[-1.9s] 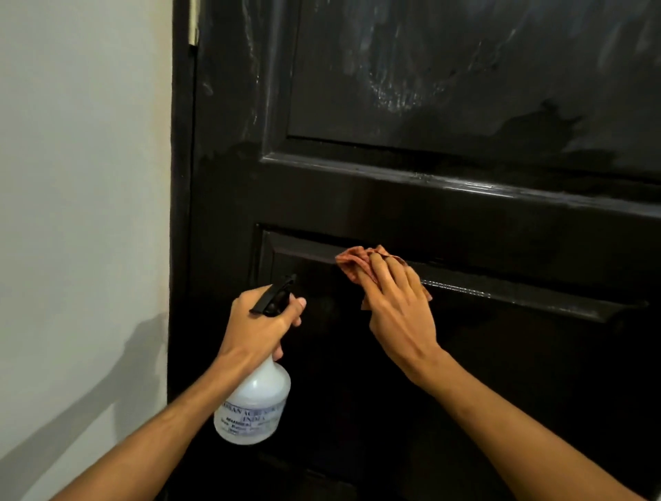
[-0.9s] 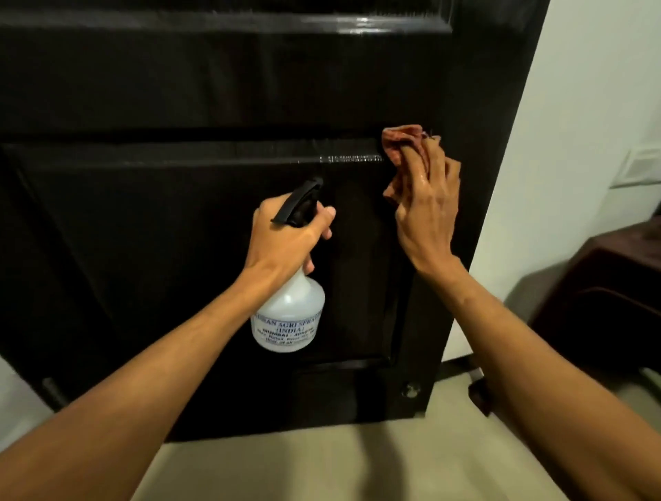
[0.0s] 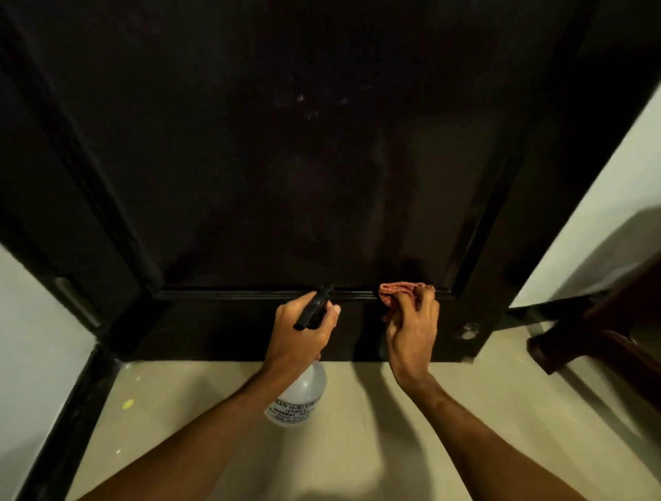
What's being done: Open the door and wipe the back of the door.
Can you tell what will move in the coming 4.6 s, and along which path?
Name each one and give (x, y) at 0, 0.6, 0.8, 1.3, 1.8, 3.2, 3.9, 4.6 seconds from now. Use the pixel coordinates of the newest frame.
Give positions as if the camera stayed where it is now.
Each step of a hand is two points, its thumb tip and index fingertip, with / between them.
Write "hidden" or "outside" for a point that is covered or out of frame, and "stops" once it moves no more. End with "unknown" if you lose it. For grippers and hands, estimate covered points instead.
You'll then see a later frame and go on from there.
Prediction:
white spray bottle with black trigger: (299, 377) (121, 402) (70, 416) (40, 369) outside outside outside outside
red checkered cloth: (401, 295) (192, 297) (160, 294) (152, 261) (18, 88) outside outside outside
left hand: (334, 305)/(330, 319) (149, 317)/(146, 321) (105, 328)/(95, 326) (54, 279)/(55, 287) outside outside outside outside
right hand: (397, 319)/(394, 296) (195, 317)/(192, 291) (173, 318)/(160, 294) (132, 285)/(137, 267) (63, 142)/(5, 100) outside outside outside

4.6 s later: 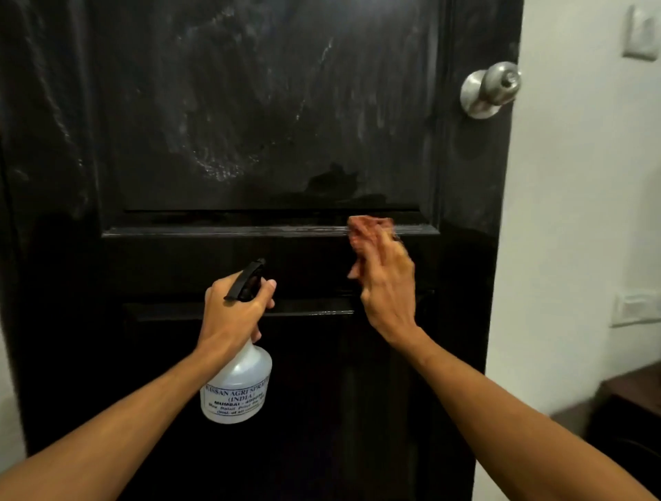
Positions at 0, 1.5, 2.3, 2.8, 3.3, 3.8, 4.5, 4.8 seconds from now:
white spray bottle with black trigger: (238, 363) (62, 345) outside outside outside outside outside outside
red checkered cloth: (369, 238) (131, 216) (65, 154) (51, 135) outside outside outside outside
left hand: (270, 282)/(269, 290) (100, 250)/(101, 260) (18, 215)/(21, 226) outside outside outside outside outside
right hand: (366, 267)/(368, 226) (125, 245)/(115, 213) (80, 201)/(41, 165) (49, 163)/(13, 153) outside outside outside outside

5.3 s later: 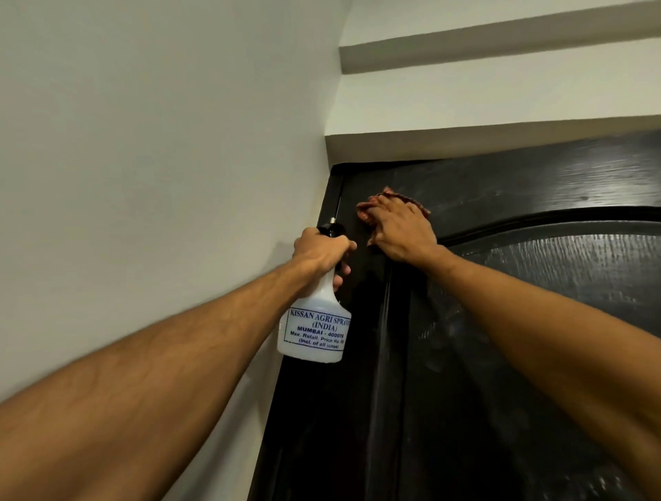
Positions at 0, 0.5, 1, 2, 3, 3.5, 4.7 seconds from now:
white spray bottle with black trigger: (318, 304) (319, 257) (341, 256) (460, 261) (592, 259) outside (455, 232)
red checkered cloth: (384, 208) (361, 185) (412, 188) (631, 161) outside outside (611, 142)
left hand: (351, 243)/(346, 251) (353, 209)/(347, 214) (379, 208)/(373, 218) (511, 201)/(500, 213) outside/(642, 208) outside (501, 183)/(492, 193)
right hand: (368, 237)/(366, 204) (335, 212)/(337, 186) (402, 211)/(393, 183) (601, 182)/(603, 152) outside outside (579, 167)/(586, 137)

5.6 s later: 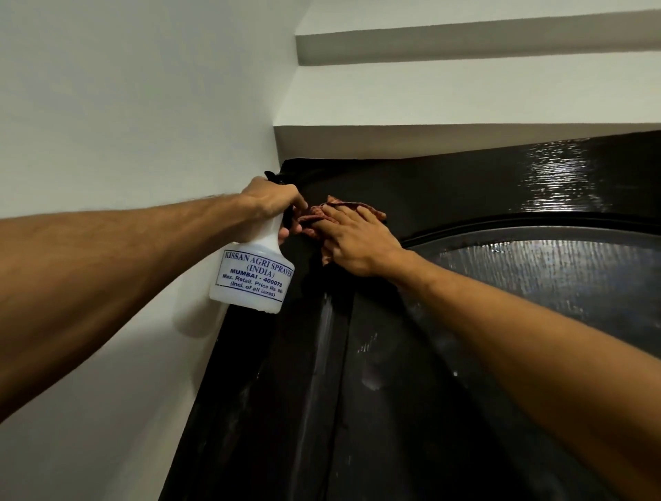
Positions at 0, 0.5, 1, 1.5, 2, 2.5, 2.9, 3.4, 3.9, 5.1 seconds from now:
white spray bottle with black trigger: (257, 253) (382, 258) (559, 255) outside outside outside outside outside outside hidden
red checkered cloth: (333, 219) (544, 176) outside outside outside outside outside outside outside outside
left hand: (305, 204)/(300, 212) (431, 202)/(424, 212) (633, 187)/(613, 203) outside outside outside outside outside outside unknown
right hand: (322, 245)/(311, 218) (528, 193)/(520, 167) outside outside outside outside outside outside outside outside

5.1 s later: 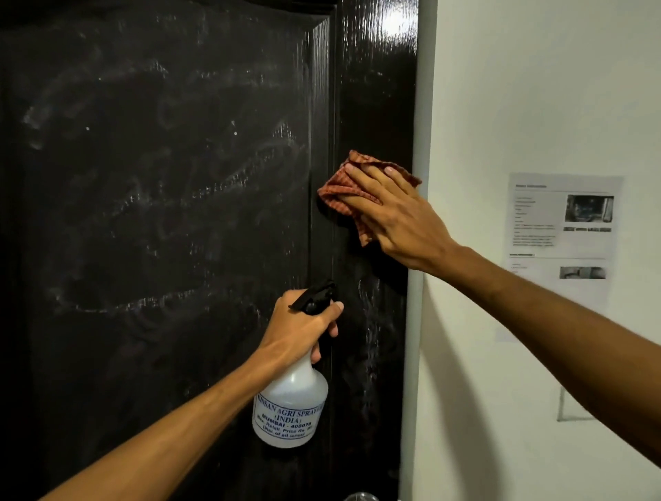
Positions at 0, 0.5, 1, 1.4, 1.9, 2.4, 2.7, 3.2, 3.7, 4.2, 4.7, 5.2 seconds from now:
white spray bottle with black trigger: (294, 381) (285, 399) (290, 436) outside outside outside outside outside outside (296, 387) (303, 223) (239, 149)
red checkered cloth: (362, 189) (360, 241) (357, 331) (366, 335) (350, 391) (353, 415) (359, 472) (371, 464) (355, 419) (361, 224) (386, 75) outside
left hand: (339, 302)/(333, 319) (326, 322)/(322, 331) (325, 353)/(323, 367) (336, 416)/(330, 433) (335, 472)/(331, 482) (335, 496)/outside outside outside (328, 449)/(326, 466) (337, 301)/(332, 318) (343, 143)/(339, 161) (278, 67)/(274, 84)
right hand: (361, 216)/(344, 186) (356, 275)/(343, 238) (356, 363)/(337, 331) (364, 364)/(352, 336) (364, 420)/(335, 392) (372, 443)/(340, 419) outside/(342, 490) (394, 493)/(350, 474) (375, 452)/(334, 423) (367, 256)/(344, 222) (377, 111)/(367, 71) (348, 37)/outside

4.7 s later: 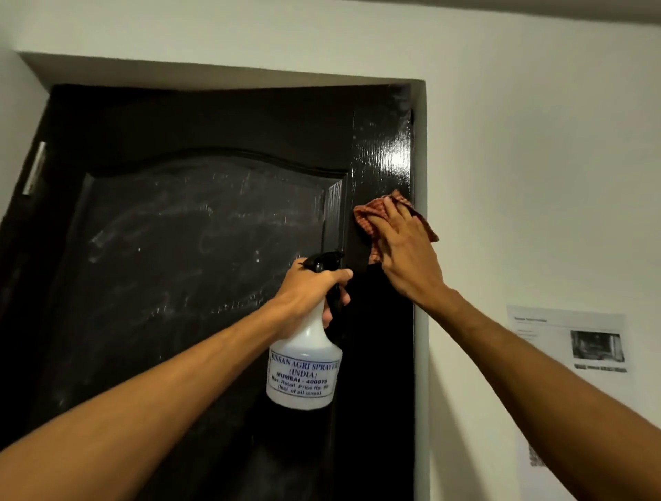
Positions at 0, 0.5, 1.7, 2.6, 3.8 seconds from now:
white spray bottle with black trigger: (308, 344) (259, 273) outside outside outside
red checkered cloth: (387, 218) (355, 164) (65, 208) (43, 184) (15, 264)
left hand: (349, 274)/(345, 288) (299, 213)/(295, 225) (12, 233)/(13, 238) (5, 223)/(8, 226) outside
right hand: (380, 245)/(372, 214) (357, 189)/(345, 155) (61, 231)/(48, 210) (38, 207)/(33, 190) (7, 294)/outside

